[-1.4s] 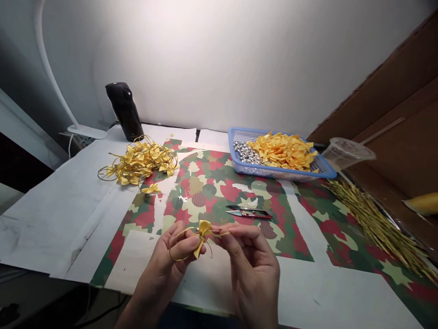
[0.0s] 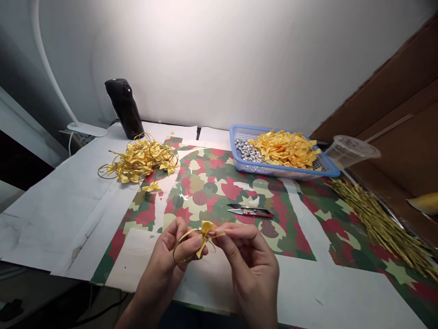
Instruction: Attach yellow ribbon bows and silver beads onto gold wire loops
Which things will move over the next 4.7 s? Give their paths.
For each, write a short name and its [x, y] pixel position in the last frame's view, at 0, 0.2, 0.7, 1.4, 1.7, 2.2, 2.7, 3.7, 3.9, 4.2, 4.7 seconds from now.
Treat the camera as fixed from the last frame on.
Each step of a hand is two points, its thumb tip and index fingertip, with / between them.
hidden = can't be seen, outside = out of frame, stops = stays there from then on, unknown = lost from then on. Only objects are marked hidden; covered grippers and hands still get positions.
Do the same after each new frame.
yellow ribbon bow with silver bead and gold loop: [205, 235] [206, 235] [205, 236] [205, 235] [206, 235] [207, 236] [207, 234] [218, 264] [215, 270] [216, 261] [213, 256]
sewing needle with thin yellow thread: [218, 235] [218, 235] [218, 234] [216, 235] [217, 235] [217, 236] hidden hidden hidden [245, 282] hidden
left hand: [206, 236]/[182, 243] [207, 236]/[192, 241] [207, 238]/[198, 235] [206, 236]/[199, 236] [208, 238]/[201, 232] [210, 239]/[204, 230] [207, 239]/[202, 229] [227, 262]/[194, 257] [224, 264]/[190, 255] [219, 258]/[187, 254] [217, 252]/[184, 251]
right hand: [219, 232]/[223, 237] [221, 231]/[224, 236] [221, 231]/[223, 235] [218, 233]/[223, 239] [216, 232]/[222, 238] [217, 234]/[223, 240] [217, 233]/[217, 234] [228, 257]/[212, 260] [233, 263]/[217, 271] [257, 274]/[248, 289] unknown

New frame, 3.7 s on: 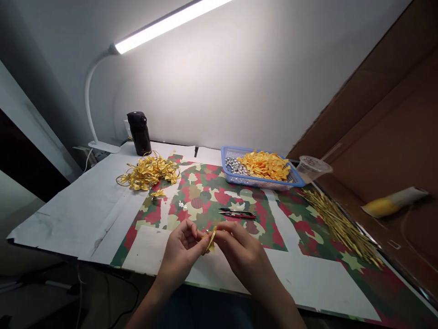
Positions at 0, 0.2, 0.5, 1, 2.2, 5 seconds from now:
yellow ribbon bow with silver bead and gold loop: [211, 241] [209, 244] [210, 240] [208, 236] [221, 258] [230, 268]
sewing needle with thin yellow thread: hidden hidden [227, 243] [357, 297] hidden hidden
left hand: [217, 236]/[195, 238] [215, 236]/[191, 238] [211, 234]/[189, 238] [210, 231]/[187, 236] [214, 260]/[204, 268] [220, 274]/[204, 300]
right hand: [219, 236]/[207, 240] [222, 239]/[211, 242] [234, 238]/[228, 246] [373, 281]/[363, 312] unknown

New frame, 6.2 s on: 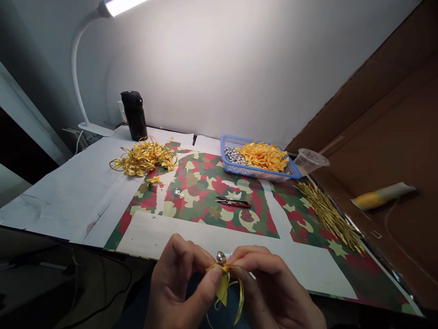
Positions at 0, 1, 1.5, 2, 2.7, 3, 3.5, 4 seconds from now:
yellow ribbon bow with silver bead and gold loop: [223, 273] [215, 244] [217, 242] [217, 239] stops
left hand: [217, 261]/[191, 278] [209, 236]/[188, 249] [210, 234]/[191, 249] [212, 235]/[192, 248] [212, 233]/[188, 244] [212, 234]/[189, 247] [211, 234]/[186, 246] [216, 236]/[185, 249]
right hand: [237, 259]/[236, 269] [221, 253]/[216, 262] [222, 250]/[216, 259] [223, 246]/[217, 257] [221, 247]/[216, 255] [219, 246]/[215, 253] [219, 246]/[225, 255] [219, 244]/[227, 263]

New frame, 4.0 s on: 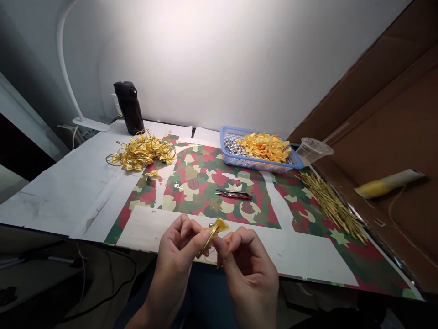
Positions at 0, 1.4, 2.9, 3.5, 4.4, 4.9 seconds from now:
sewing needle with thin yellow thread: hidden hidden hidden hidden [357, 245] [341, 232]
left hand: [214, 229]/[183, 243] [212, 228]/[185, 243] [207, 228]/[189, 242] [210, 230]/[196, 243] [214, 232]/[196, 239] [211, 229]/[198, 236]
right hand: [218, 236]/[226, 256] [214, 238]/[214, 239] [220, 226]/[219, 228] [228, 226]/[223, 231] [349, 227]/[360, 245] [342, 216]/[342, 230]

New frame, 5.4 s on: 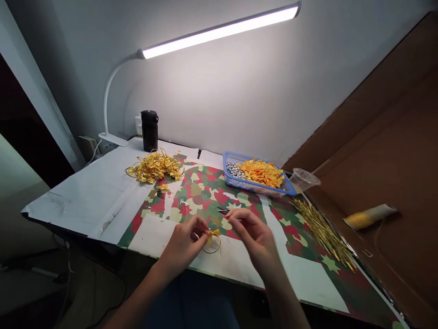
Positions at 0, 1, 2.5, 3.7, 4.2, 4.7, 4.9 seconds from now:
yellow ribbon bow with silver bead and gold loop: [214, 235] [206, 236] [213, 225] stops
sewing needle with thin yellow thread: [227, 217] [284, 247] hidden hidden hidden hidden [220, 231]
left hand: [211, 232]/[208, 233] [206, 224]/[203, 228] [213, 221]/[209, 222] [211, 225]/[198, 217] [210, 225]/[198, 219] [209, 226]/[198, 222] [209, 226]/[198, 223]
right hand: [233, 218]/[231, 224] [307, 239]/[290, 232] [216, 218]/[216, 223] unknown

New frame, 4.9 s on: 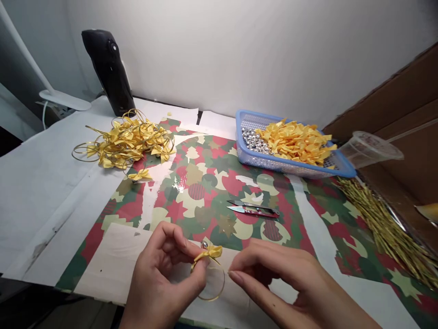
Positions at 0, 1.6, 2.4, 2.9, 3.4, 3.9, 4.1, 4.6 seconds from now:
yellow ribbon bow with silver bead and gold loop: [208, 254] [201, 253] [198, 246] [200, 250] [198, 252] [199, 255] [201, 256] [201, 270]
sewing needle with thin yellow thread: [229, 272] hidden [197, 278] hidden hidden hidden hidden hidden
left hand: [207, 256]/[185, 253] [198, 252]/[164, 270] [199, 249]/[162, 259] [201, 250]/[165, 267] [205, 250]/[164, 260] [206, 252]/[164, 255] [205, 256]/[167, 253] [202, 270]/[181, 252]

